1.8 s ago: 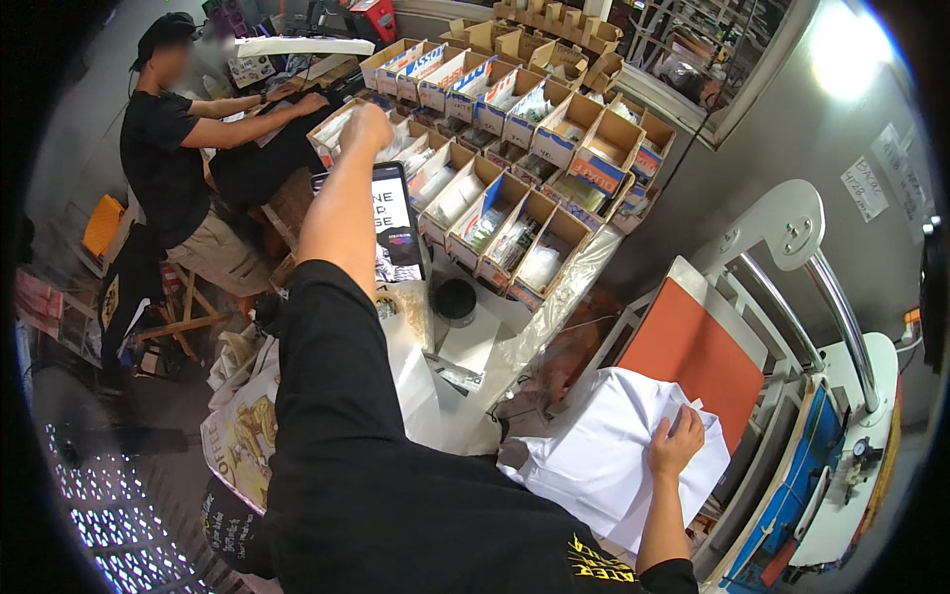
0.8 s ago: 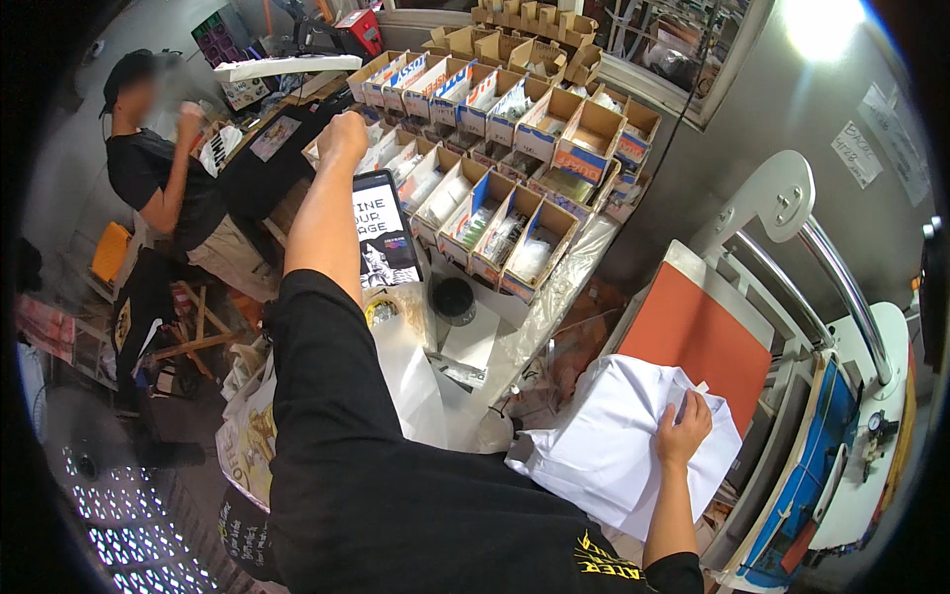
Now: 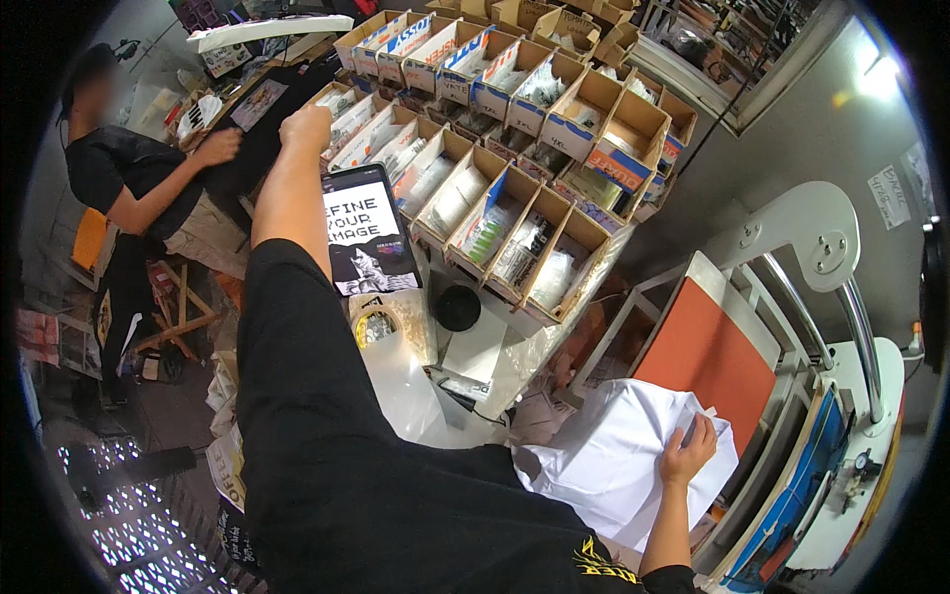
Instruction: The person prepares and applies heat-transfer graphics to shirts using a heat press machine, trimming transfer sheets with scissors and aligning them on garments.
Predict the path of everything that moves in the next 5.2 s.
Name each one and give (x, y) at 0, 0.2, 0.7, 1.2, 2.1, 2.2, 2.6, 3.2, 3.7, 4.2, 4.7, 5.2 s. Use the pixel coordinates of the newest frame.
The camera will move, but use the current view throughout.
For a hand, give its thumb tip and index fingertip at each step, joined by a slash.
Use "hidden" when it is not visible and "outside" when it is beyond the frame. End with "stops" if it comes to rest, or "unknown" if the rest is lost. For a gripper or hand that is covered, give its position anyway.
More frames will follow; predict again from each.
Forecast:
small clear logo transfer label: hidden hidden (530, 122) (700, 486) (768, 506) (769, 508) (781, 536) (766, 546) (758, 546) (725, 531) (742, 526) (746, 540)
black-handled scissors: hidden hidden hidden hidden (847, 550) (848, 554) (714, 572) (706, 569) (712, 561) (814, 574) (709, 560) (696, 567)
left hand: (319, 138)/(316, 125) (321, 109)/(321, 108) (495, 112)/(479, 119) (696, 486)/(693, 484) (773, 502)/(761, 507) (773, 504)/(761, 508) (785, 535)/(779, 538) (772, 544)/(765, 546) (762, 546)/(749, 547) (725, 537)/(725, 531) (751, 534)/(744, 523) (748, 548)/(743, 538)
right hand: (679, 433)/(700, 417) (679, 433)/(700, 416) (684, 439)/(700, 429) (824, 514)/(828, 509) unknown

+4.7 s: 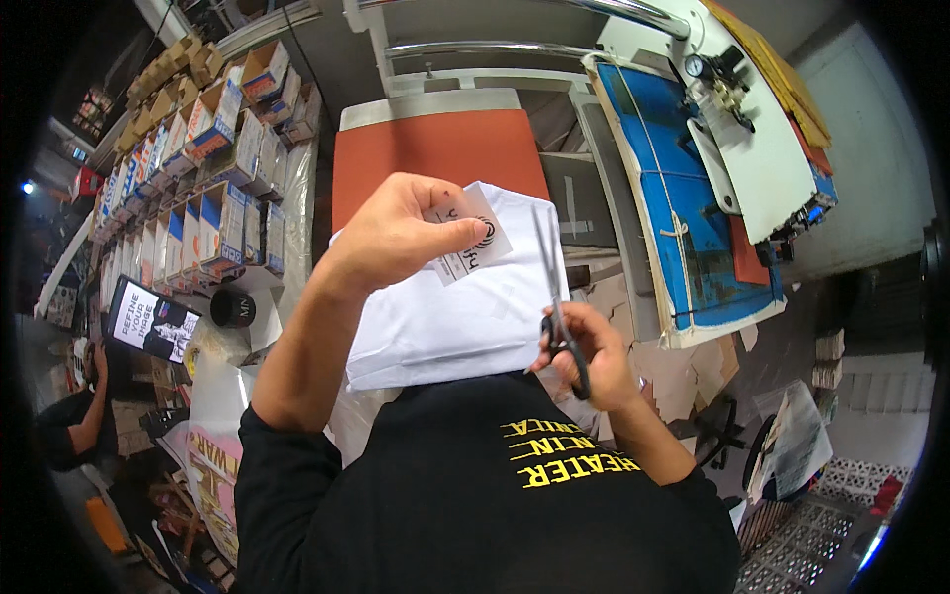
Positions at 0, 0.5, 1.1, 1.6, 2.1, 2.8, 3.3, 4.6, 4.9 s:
small clear logo transfer label: (469, 238) (531, 248) (555, 270) (501, 288) (457, 271) (447, 223) stops
black-handled scissors: (558, 312) (553, 333) (568, 330) (804, 88) hidden hidden hidden hidden hidden
left hand: (488, 234)/(483, 232) (547, 254)/(533, 250) (570, 272)/(560, 271) (498, 286)/(502, 285) (452, 273)/(439, 255) (422, 251)/(418, 249) (426, 259)/(434, 242) (374, 276)/(376, 268) (499, 312)/(501, 296)
right hand: (544, 366)/(546, 313) (531, 394)/(545, 338) (543, 379)/(559, 337) (810, 117)/(815, 105) (467, 269)/(469, 273) (475, 248)/(485, 238) (470, 254)/(459, 237) (745, 219)/(753, 225) (772, 229)/(779, 247)

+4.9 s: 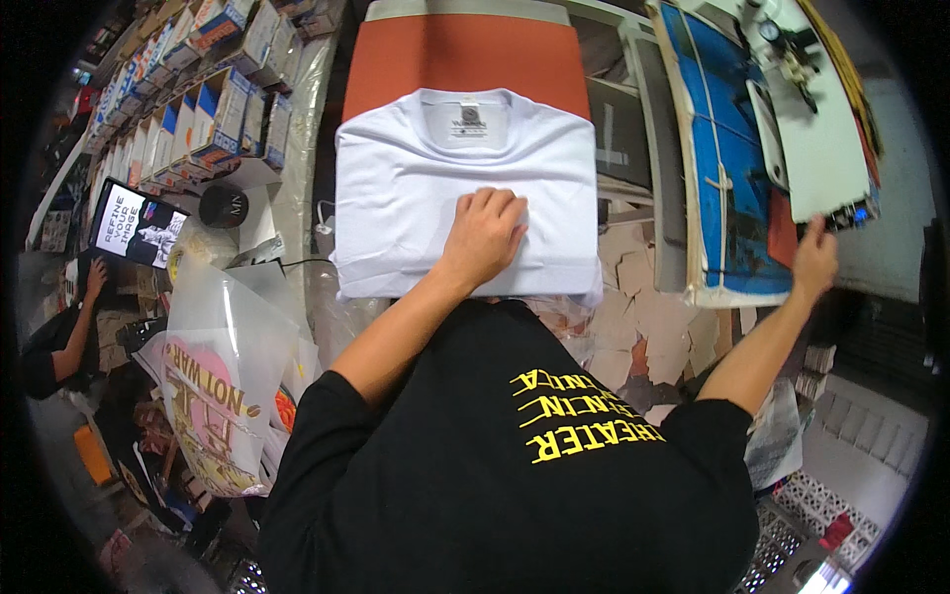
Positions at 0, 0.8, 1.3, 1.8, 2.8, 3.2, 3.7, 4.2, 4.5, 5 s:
blue and white sliding heat press head: (757, 141) (654, 124) (508, 117) (493, 122) hidden hidden hidden hidden hidden hidden
left hand: (519, 227)/(523, 210) (372, 342)/(373, 349) (398, 369)/(408, 380) (459, 437)/(462, 435) (505, 571)/(507, 582) (519, 587)/(519, 593) (515, 589)/outside (497, 591)/outside (496, 588)/outside (523, 593)/outside
right hand: (813, 215)/(813, 236) (702, 196)/(772, 187) (518, 163)/(644, 76) (497, 147)/(554, 72) (511, 548)/(504, 549) (482, 557)/(477, 560) (486, 552)/(476, 558) (493, 547)/(480, 557) (494, 545)/(481, 556) (465, 547)/(454, 551)

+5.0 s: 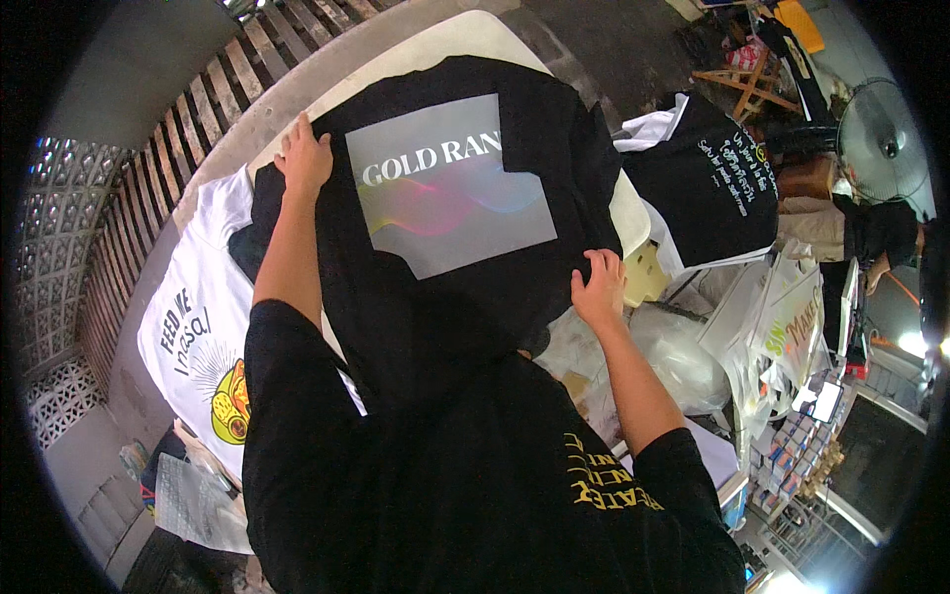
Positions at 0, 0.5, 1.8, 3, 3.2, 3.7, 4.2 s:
black T-shirt with GOLD RANK transfer: (448, 200) (478, 204) (609, 588) (580, 593) (572, 573) (573, 586) (579, 592)
left hand: (327, 135)/(304, 118) (475, 277)/(491, 266) outside (639, 580)/(647, 578) (621, 542)/(612, 534) (626, 554)/(628, 547) outside
right hand: (577, 274)/(587, 255) (599, 210)/(627, 175) (506, 581)/(528, 570) outside outside outside outside

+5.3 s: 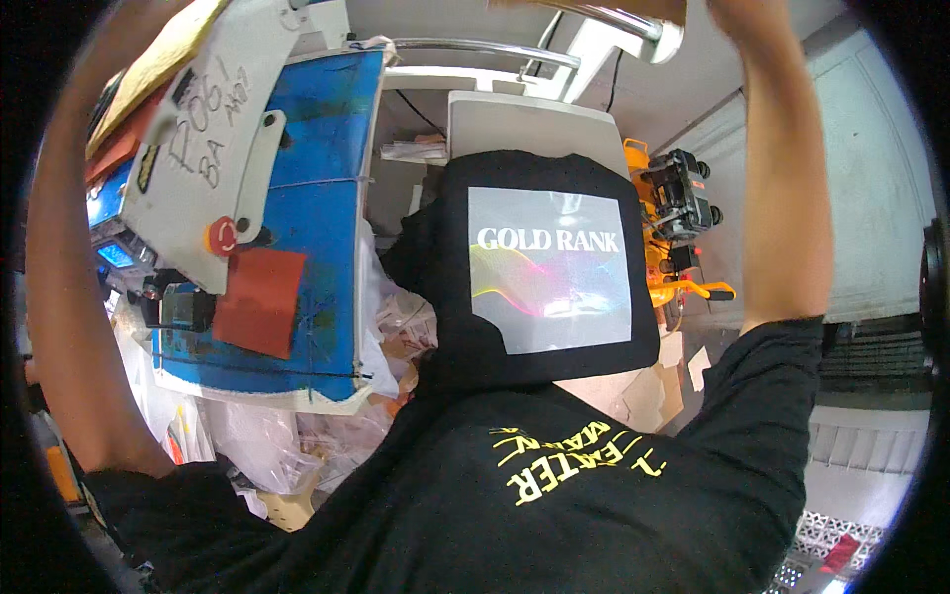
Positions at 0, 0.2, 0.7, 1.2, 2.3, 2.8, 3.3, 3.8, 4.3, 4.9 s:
black T-shirt with GOLD RANK transfer: (542, 270) (542, 270) (542, 270) (542, 270) (542, 270) (542, 270) (535, 262) (540, 261) (553, 247) (551, 247)
yellow-brown foam pad: (594, 7) (524, 115) (421, 130) (474, 144) (542, 273) (542, 273) (542, 273) (539, 122) (538, 130) (534, 148)
left hand: (167, 25)/(157, 18) (452, 77)/(452, 31) (388, 121)/(373, 105) (436, 142)/(429, 128) (528, 211)/(539, 190) (526, 213)/(537, 191) (526, 250)/(534, 221) (488, 134)/(490, 113) (510, 131)/(521, 128) (509, 158)/(513, 159)

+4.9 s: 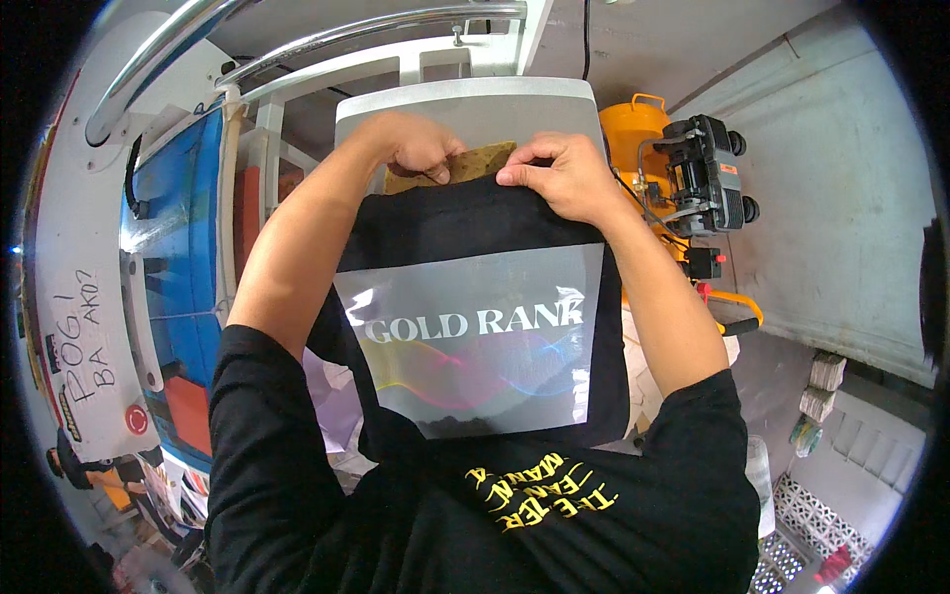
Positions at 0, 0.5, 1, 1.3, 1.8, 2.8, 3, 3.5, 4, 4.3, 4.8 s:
plain white T-shirt: (331, 401) (331, 401) (331, 401) (331, 401) (331, 401) (331, 401) (331, 401) (331, 401) (331, 401) (331, 401) (216, 420)
black T-shirt with GOLD RANK transfer: (478, 327) (477, 331) (475, 324) (476, 324) (474, 328) (481, 372) stops
blue and white sliding heat press head: (141, 304) (141, 304) (141, 304) (141, 304) (141, 304) (164, 317) (154, 312) (237, 370) (383, 397) (456, 388) (418, 382)
left hand: (437, 180)/(448, 175) (449, 191)/(460, 190) (417, 208)/(410, 192) (416, 198)/(417, 180) (391, 238)/(403, 214) (154, 407)/(152, 404) (168, 402)/(156, 402) (233, 461)/(183, 462) (443, 491)/(409, 529) (532, 495)/(549, 512) (242, 389)/(236, 379)
right hand: (502, 178)/(510, 171) (498, 180)/(508, 174) (513, 186)/(521, 171) (511, 181)/(518, 168) (501, 246)/(508, 207) (558, 424)/(574, 405) (576, 440)/(589, 422) (573, 437)/(582, 424) (553, 432)/(562, 418) (560, 436)/(568, 426) (548, 440)/(552, 427)

